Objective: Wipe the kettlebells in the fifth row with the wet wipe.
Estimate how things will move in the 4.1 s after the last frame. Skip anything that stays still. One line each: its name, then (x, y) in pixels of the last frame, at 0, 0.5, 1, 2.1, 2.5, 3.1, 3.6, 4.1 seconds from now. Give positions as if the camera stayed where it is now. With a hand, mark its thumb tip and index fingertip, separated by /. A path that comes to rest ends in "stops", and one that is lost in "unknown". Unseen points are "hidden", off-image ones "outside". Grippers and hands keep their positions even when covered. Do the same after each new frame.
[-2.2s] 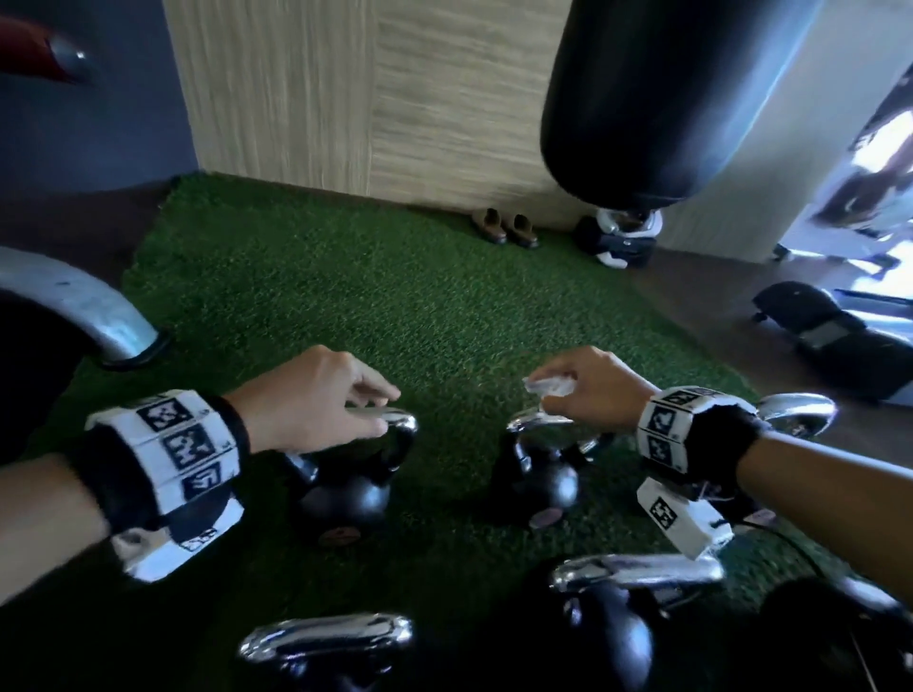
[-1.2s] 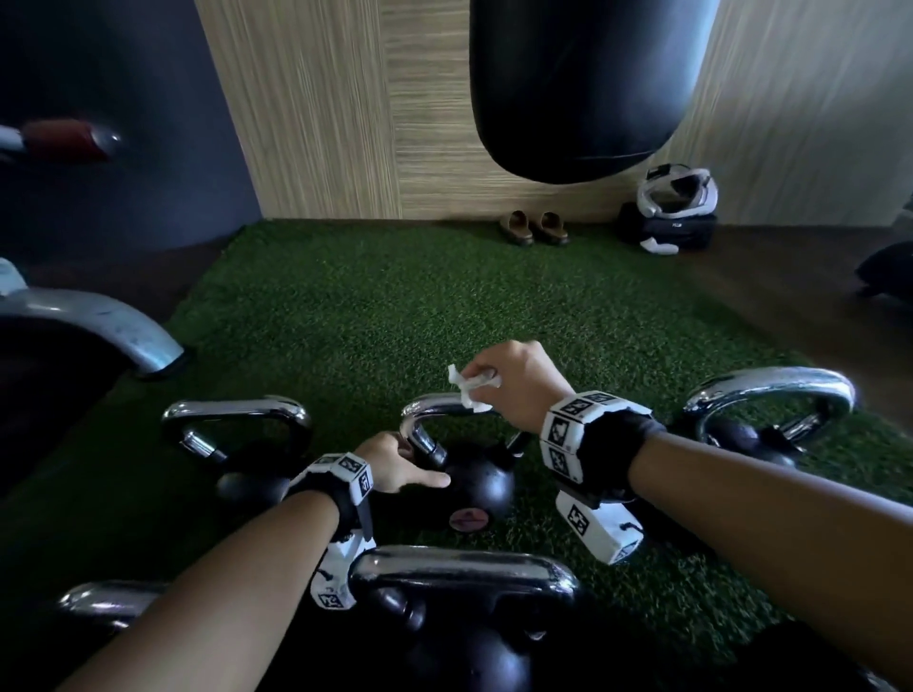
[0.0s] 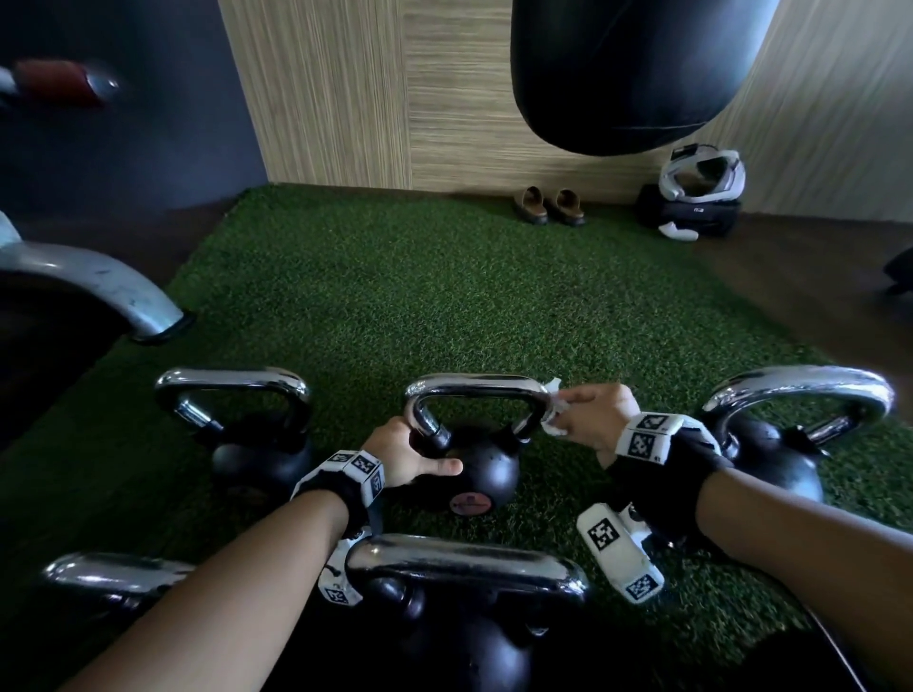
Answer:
white wet wipe: (553, 408) (556, 445) (471, 363) (459, 379) (406, 406) (417, 429) (457, 399) (460, 390)
left hand: (465, 465)/(439, 439) (402, 456)/(396, 459) (473, 317)/(482, 342) (438, 378)/(468, 358) (396, 399)/(400, 380) (429, 423)/(409, 451) (465, 382)/(465, 387) (463, 371)/(472, 378)
right hand: (545, 425)/(546, 405) (554, 455)/(549, 439) (468, 365)/(484, 340) (490, 448)/(511, 453) (492, 445)/(507, 447) (505, 482)/(511, 454) (507, 468)/(487, 460) (467, 451)/(473, 425)

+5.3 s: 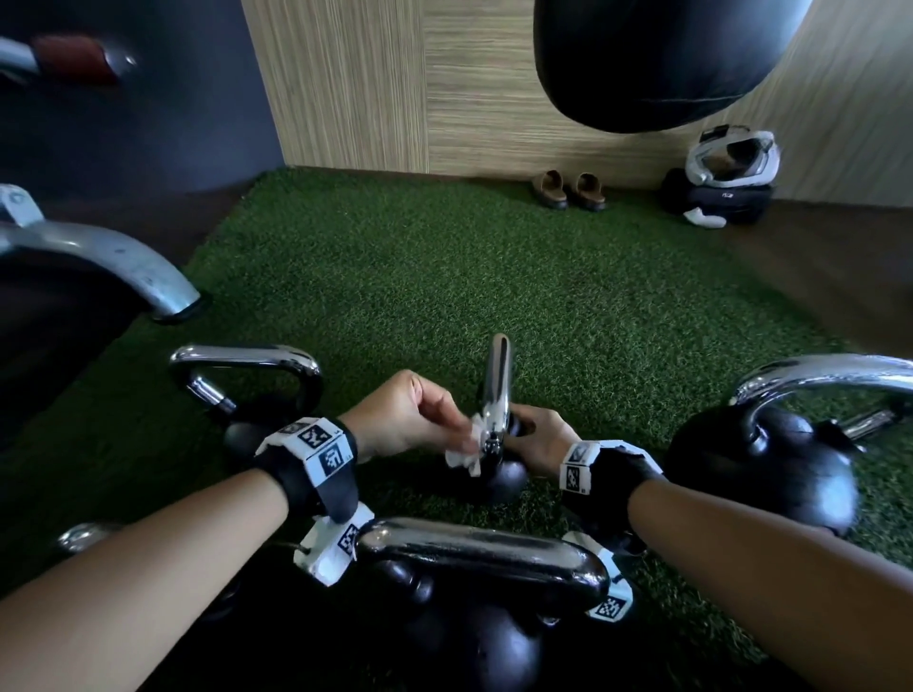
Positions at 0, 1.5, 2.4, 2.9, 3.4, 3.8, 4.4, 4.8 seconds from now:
white wet wipe: (465, 448) (497, 315) (510, 369) (512, 333) (483, 349) (481, 359) (481, 401) (487, 405)
left hand: (469, 448)/(468, 431) (475, 298)/(470, 295) (490, 475)/(504, 419) (504, 475)/(505, 420) (504, 464)/(497, 390) (504, 461)/(498, 401) (507, 454)/(514, 405) (501, 457)/(523, 402)
right hand: (484, 437)/(489, 419) (507, 311)/(502, 308) (492, 377)/(502, 375) (509, 345)/(498, 339) (497, 355)/(483, 346) (483, 365)/(483, 367) (477, 421)/(484, 400) (491, 419)/(484, 395)

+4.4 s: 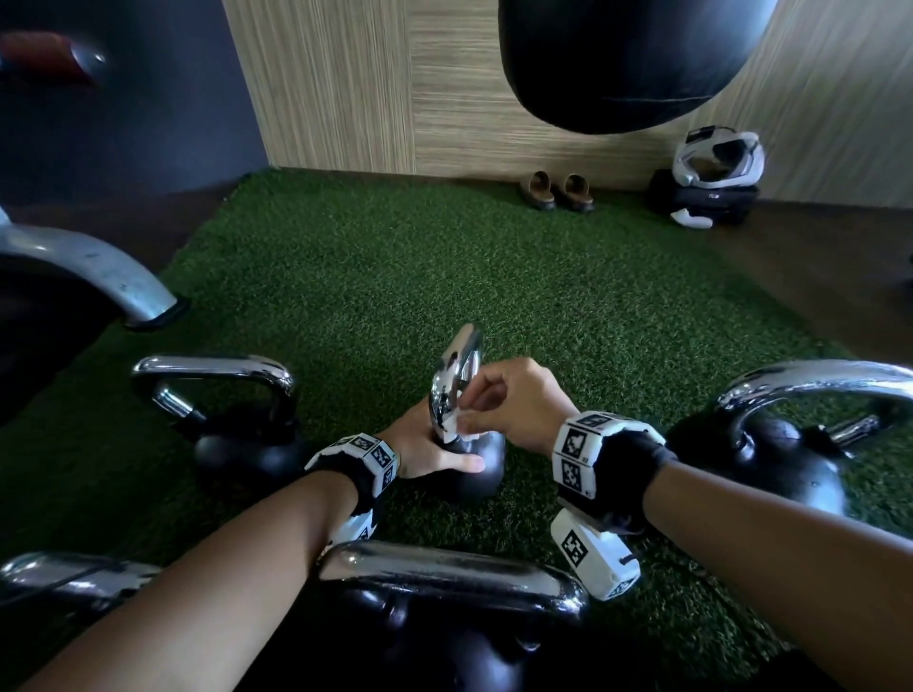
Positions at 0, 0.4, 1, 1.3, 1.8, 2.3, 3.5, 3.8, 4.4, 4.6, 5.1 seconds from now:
white wet wipe: (461, 411) (468, 415) (470, 424) (470, 429) (447, 385) (491, 376) (495, 384) (485, 322) (520, 379) (519, 381) (543, 437)
left hand: (489, 465)/(498, 414) (484, 468)/(506, 411) (476, 480)/(477, 435) (483, 491)/(484, 411) (481, 486)/(483, 404) (485, 494)/(477, 408) (462, 506)/(474, 422) (477, 404)/(447, 402) (416, 408)/(464, 348) (415, 408)/(464, 345) (352, 415)/(402, 397)
right hand: (457, 432)/(464, 411) (472, 428)/(465, 404) (459, 438)/(447, 437) (466, 431)/(450, 433) (474, 394)/(458, 390) (475, 391)/(484, 382) (499, 380)/(502, 376) (499, 358)/(471, 335) (533, 385)/(509, 367) (536, 389)/(511, 368) (523, 474)/(515, 430)

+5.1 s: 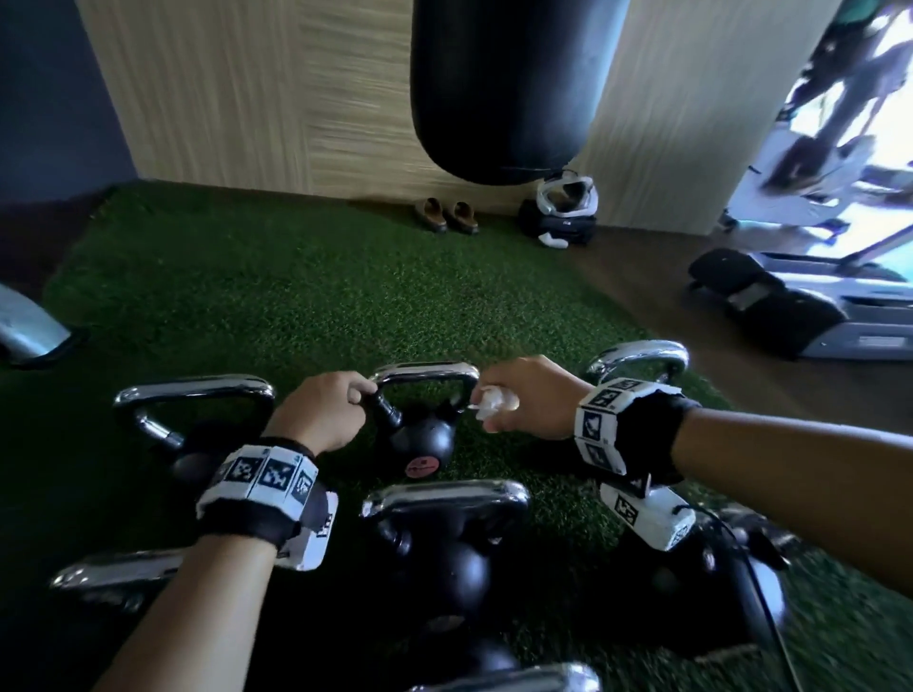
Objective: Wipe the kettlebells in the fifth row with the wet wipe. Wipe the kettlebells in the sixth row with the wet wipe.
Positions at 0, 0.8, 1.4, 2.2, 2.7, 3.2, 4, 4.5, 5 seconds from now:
white wet wipe: (494, 401) (520, 467) (462, 493) (529, 494) (513, 532) (547, 494) (451, 480) (445, 492) (357, 500)
medium black kettlebell with chrome handle: (442, 554) (442, 554) (441, 555) (452, 562) (459, 570) (470, 579) stops
left hand: (349, 409)/(384, 391) (396, 584)/(389, 533) (430, 573)/(398, 518) (429, 575)/(399, 523) (434, 577)/(398, 523) (377, 464)/(383, 441) (449, 471)/(453, 478) (435, 499)/(444, 479) (345, 508)/(361, 494)
right hand: (485, 425)/(474, 401) (513, 482)/(493, 452) (475, 489)/(451, 490) (524, 494)/(519, 479) (506, 541)/(512, 523) (539, 512)/(557, 485) (527, 506)/(525, 480) (469, 545)/(472, 525) (470, 545)/(473, 521)

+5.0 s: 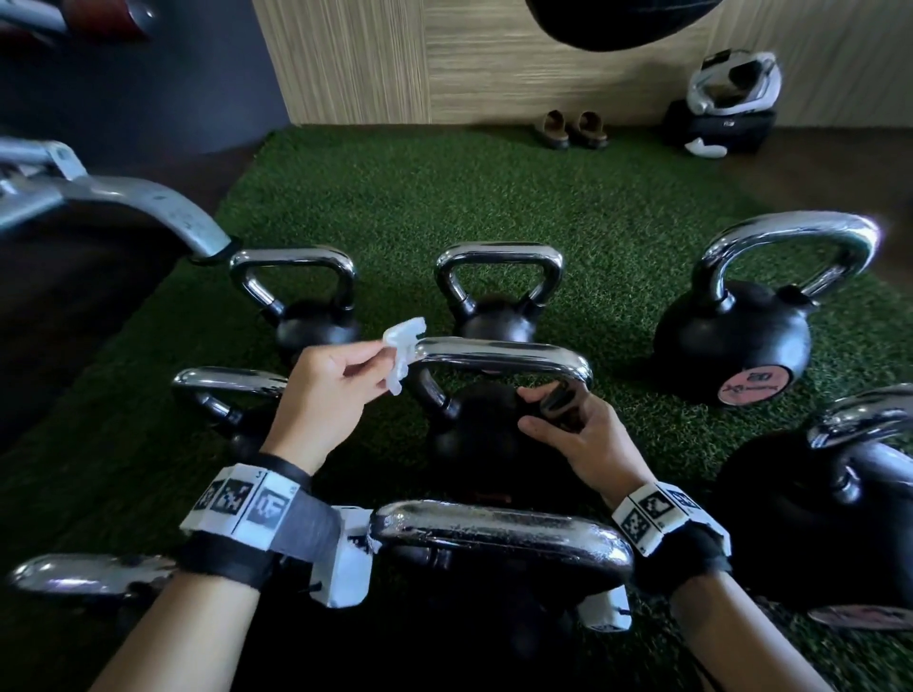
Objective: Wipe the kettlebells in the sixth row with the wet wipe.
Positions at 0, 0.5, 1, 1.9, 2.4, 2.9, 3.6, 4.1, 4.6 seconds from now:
white wet wipe: (401, 350) (416, 406) (467, 349) (477, 330) (485, 348) (492, 423) (482, 444) (461, 286) (510, 296)
medium black kettlebell with chrome handle: (494, 422) (493, 422) (498, 408) (492, 400) (497, 400) (498, 403) stops
left hand: (389, 356)/(404, 343) (421, 410)/(427, 410) (475, 345)/(453, 373) (481, 329)/(484, 329) (477, 353)/(486, 335) (494, 426)/(492, 408) (484, 435)/(489, 418) (449, 293)/(439, 278) (469, 312)/(474, 305)
right hand: (521, 423)/(528, 400) (520, 426)/(527, 398) (534, 474)/(540, 457) (505, 411)/(507, 374) (510, 410)/(507, 376) (510, 411)/(510, 374) (510, 413)/(509, 379) (506, 336)/(491, 268) (514, 318)/(514, 292)

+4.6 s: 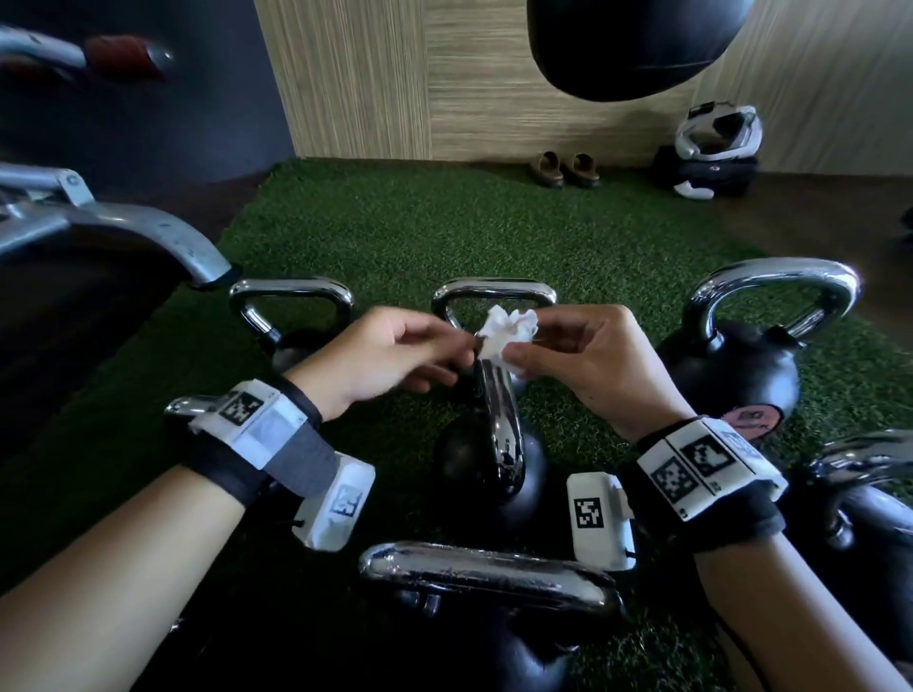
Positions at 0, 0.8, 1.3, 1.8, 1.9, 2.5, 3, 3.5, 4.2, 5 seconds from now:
white wet wipe: (505, 334) (513, 373) (513, 335) (510, 345) (512, 333) (502, 391) (498, 410) (440, 448) (481, 391) (517, 350)
medium black kettlebell with chrome handle: (492, 447) (496, 437) (491, 434) (493, 430) (494, 426) (490, 422) (493, 428) (488, 439) (487, 441) (489, 434)
left hand: (465, 348)/(470, 342) (504, 497)/(497, 434) (505, 505)/(505, 422) (506, 496)/(505, 426) (506, 486)/(504, 423) (498, 466)/(504, 412) (494, 483)/(492, 454) (484, 496)/(498, 459) (490, 505)/(498, 436) (494, 507)/(494, 419)
right hand: (509, 356)/(509, 330) (506, 376)/(513, 385) (514, 347)/(514, 339) (509, 354)/(507, 336) (508, 346)/(509, 328) (487, 402)/(500, 389) (494, 426)/(487, 411) (478, 442)/(467, 433) (496, 398)/(486, 390) (500, 367)/(519, 357)

